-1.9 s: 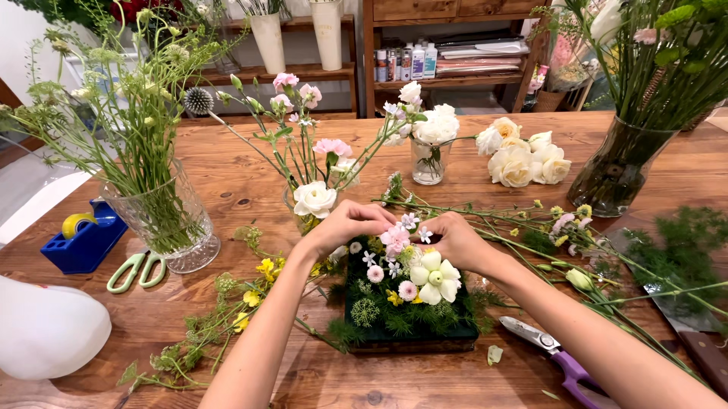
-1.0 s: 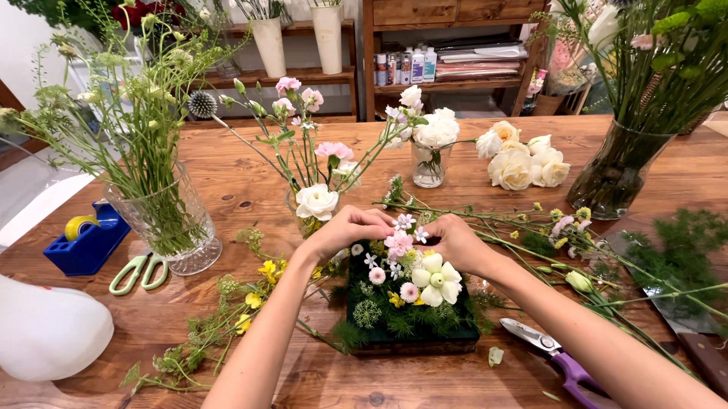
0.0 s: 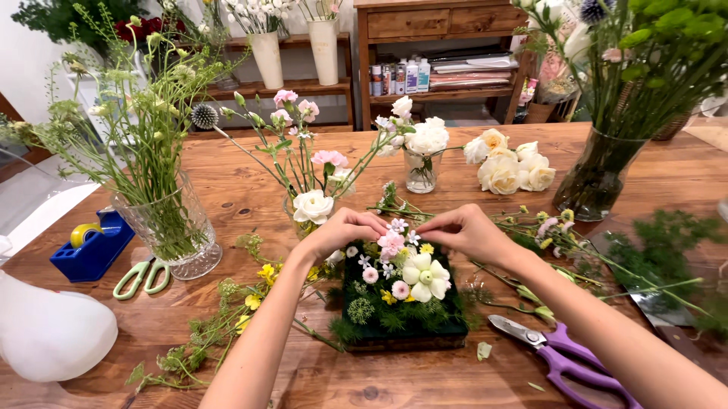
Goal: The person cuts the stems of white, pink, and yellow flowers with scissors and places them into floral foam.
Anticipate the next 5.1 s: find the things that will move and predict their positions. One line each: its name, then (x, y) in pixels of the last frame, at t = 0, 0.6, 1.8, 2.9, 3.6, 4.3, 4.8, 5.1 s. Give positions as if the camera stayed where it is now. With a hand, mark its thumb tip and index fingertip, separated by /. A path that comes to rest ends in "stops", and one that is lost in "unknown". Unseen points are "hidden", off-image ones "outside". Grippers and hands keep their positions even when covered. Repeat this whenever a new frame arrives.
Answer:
purple-handled scissors: (554, 352) (564, 360) (507, 232) (489, 232) (477, 232) (490, 235) (509, 247) (523, 252)
left hand: (380, 238)/(389, 235) (357, 213)/(365, 211) (255, 174)/(259, 175) (331, 187)/(338, 185) (293, 160)/(297, 147) (214, 174)/(219, 158) (298, 183)/(301, 177) (283, 167)/(285, 183)
right hand: (424, 240)/(415, 232) (566, 352)/(555, 340) (489, 239)/(486, 218) (487, 246)/(470, 218) (472, 243)/(464, 224) (475, 253)/(474, 231) (496, 261)/(490, 239) (510, 267)/(503, 242)

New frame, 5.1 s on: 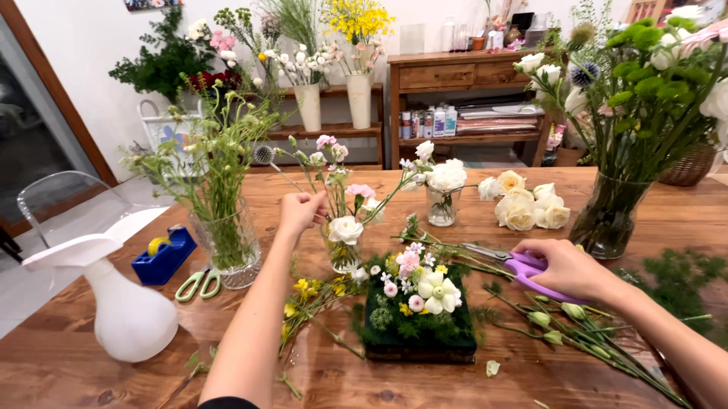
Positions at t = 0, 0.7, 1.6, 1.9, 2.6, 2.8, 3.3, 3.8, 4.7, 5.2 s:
purple-handled scissors: (522, 267) (531, 305) (549, 325) (552, 325) (474, 297) (484, 298) (513, 309) (513, 311) (529, 312) (535, 311)
yellow flower sprig: (300, 295) (293, 307) (304, 300) (299, 257) (258, 246) (270, 266) (270, 290) (270, 290) (315, 284) (295, 277)
left hand: (326, 194)/(327, 208) (316, 303)/(305, 310) (314, 290)/(307, 292) (300, 251)/(296, 239) (259, 234)/(255, 224) (279, 250)/(277, 246) (328, 287)/(329, 286) (328, 286)/(325, 286) (325, 281)/(310, 274) (305, 266)/(303, 267)
right hand: (515, 284)/(510, 263) (524, 322)/(519, 301) (538, 348)/(536, 325) (539, 347)/(543, 330) (451, 334)/(458, 289) (464, 333)/(469, 290) (495, 342)/(495, 301) (497, 341)/(497, 305) (509, 341)/(510, 307) (516, 339)/(516, 305)

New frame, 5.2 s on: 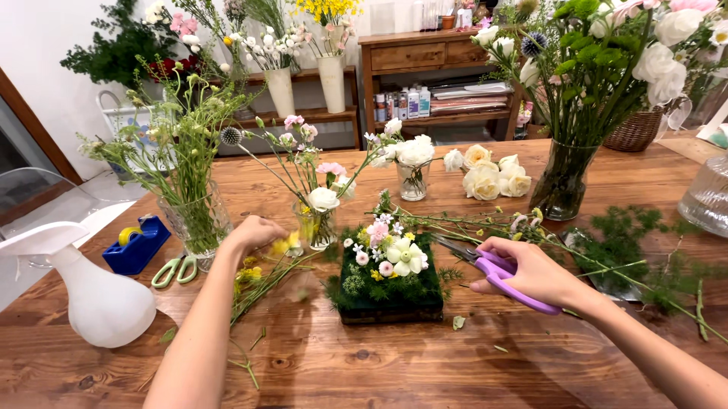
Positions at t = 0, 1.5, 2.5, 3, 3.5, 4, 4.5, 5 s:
purple-handled scissors: (491, 267) (518, 262) (529, 253) (568, 271) (586, 264) (593, 284) (579, 295) (549, 306)
yellow flower sprig: (268, 254) (246, 264) stops
round green flower bud: hidden hidden hidden hidden hidden (519, 238) (521, 223) hidden
left hand: (280, 245)/(278, 246) (333, 225)/(335, 219) (291, 175)/(291, 170) (506, 248)/(509, 252) (498, 239)/(490, 219) (515, 234)/(517, 230) (528, 237)/(528, 230) (462, 216)/(468, 214)
right hand: (475, 292)/(476, 264) (497, 284)/(497, 266) (503, 252)/(502, 265) (534, 276)/(536, 263) (543, 268)/(556, 253) (556, 290)/(568, 279) (541, 318)/(564, 296) (536, 334)/(540, 289)

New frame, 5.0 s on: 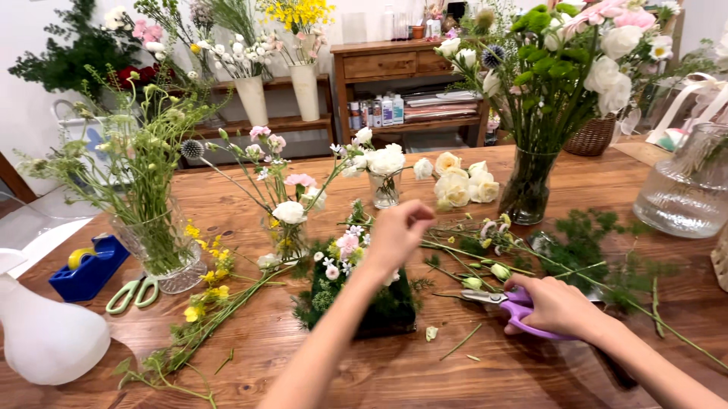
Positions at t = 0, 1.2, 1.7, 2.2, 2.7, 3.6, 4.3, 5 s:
purple-handled scissors: (516, 306) (510, 316) (510, 316) (510, 316) (510, 316) (510, 316) (502, 322) (518, 279)
round green flower bud: hidden (397, 230) (395, 236) (380, 253) (383, 247) (388, 252) stops
left hand: (431, 221)/(436, 218) (393, 247)/(398, 237) (344, 228)/(350, 211) (340, 232)/(349, 220) (337, 234)/(346, 223) (332, 235)/(341, 225) (286, 202)/(292, 204) (275, 217)/(282, 218)
right hand: (506, 333)/(508, 289) (397, 248)/(391, 240) (392, 253)/(390, 245) (389, 269)/(382, 264) (391, 269)/(386, 269) (396, 273)/(393, 274) (522, 339)/(496, 304) (503, 287)/(500, 270)

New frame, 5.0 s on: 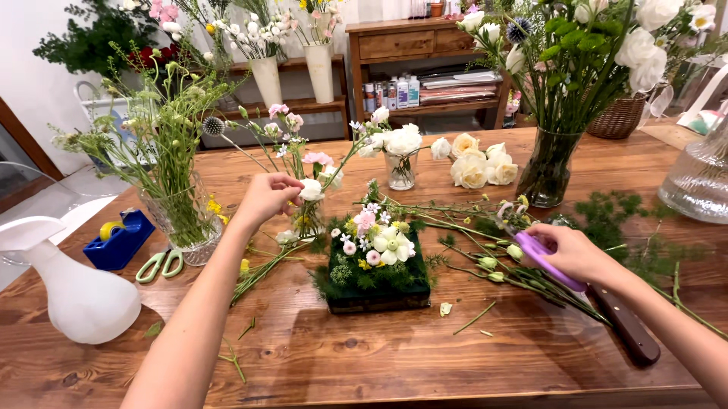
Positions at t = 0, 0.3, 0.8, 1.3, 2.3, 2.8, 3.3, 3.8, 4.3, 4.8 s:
purple-handled scissors: (537, 253) (548, 235) (585, 241) (618, 257) (607, 259) (554, 233) (503, 206) (477, 200) (480, 201) (507, 208)
small white rose: (380, 116) (380, 116) (380, 116) (380, 116) (380, 116) (380, 116) (380, 116) (383, 115) (389, 100) (409, 59)
left hand: (298, 190)/(304, 191) (316, 185)/(320, 188) (431, 181)/(436, 176) (507, 213)/(504, 208) (521, 248)/(501, 240) (412, 187)/(410, 192) (385, 178)/(400, 179) (390, 131)/(393, 124) (405, 117)/(401, 124) (423, 90)/(414, 78)
right hand: (520, 262)/(518, 246) (532, 246)/(532, 233) (566, 253)/(571, 240) (607, 266)/(613, 251) (596, 269)/(601, 251) (546, 248)/(547, 231) (497, 224)/(499, 206) (476, 218)/(475, 200) (479, 221)/(478, 205) (500, 229)/(492, 207)

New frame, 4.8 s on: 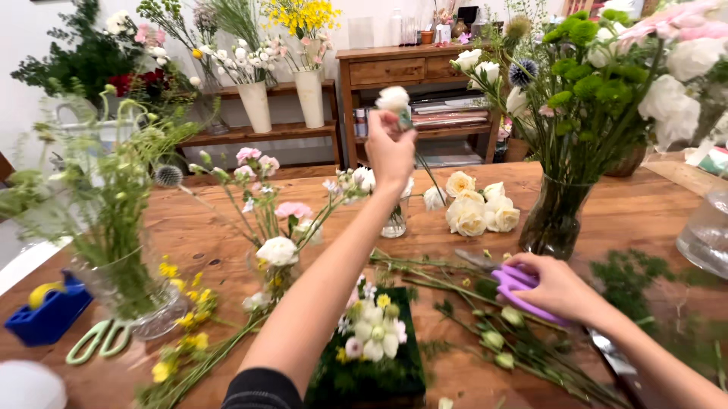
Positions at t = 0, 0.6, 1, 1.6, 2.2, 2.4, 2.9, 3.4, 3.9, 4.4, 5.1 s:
purple-handled scissors: (511, 279) (609, 349) (613, 384) (587, 361) (568, 373) (527, 375) (504, 377) (500, 376) stops
small white rose: (394, 100) (462, 255) (445, 264) (457, 270) (481, 301) (361, 297) (290, 325) (322, 340) (323, 331) (297, 317) (328, 319)
left hand: (410, 133)/(400, 120) (496, 280)/(490, 273) (480, 276)/(472, 278) (491, 282)/(481, 285) (501, 310)/(491, 314) (403, 304)/(400, 291) (307, 348)/(301, 348) (316, 353)/(314, 350) (318, 348)/(315, 342) (310, 341)/(303, 340) (344, 335)/(341, 308)
right hand: (502, 298)/(492, 268) (584, 377)/(589, 332) (570, 381)/(577, 387) (556, 348)/(564, 371) (531, 364)/(553, 379) (501, 383)/(511, 385) (485, 403)/(488, 371) (483, 406)/(488, 373) (484, 401)/(487, 370) (479, 400)/(486, 381) (481, 403)/(490, 383)

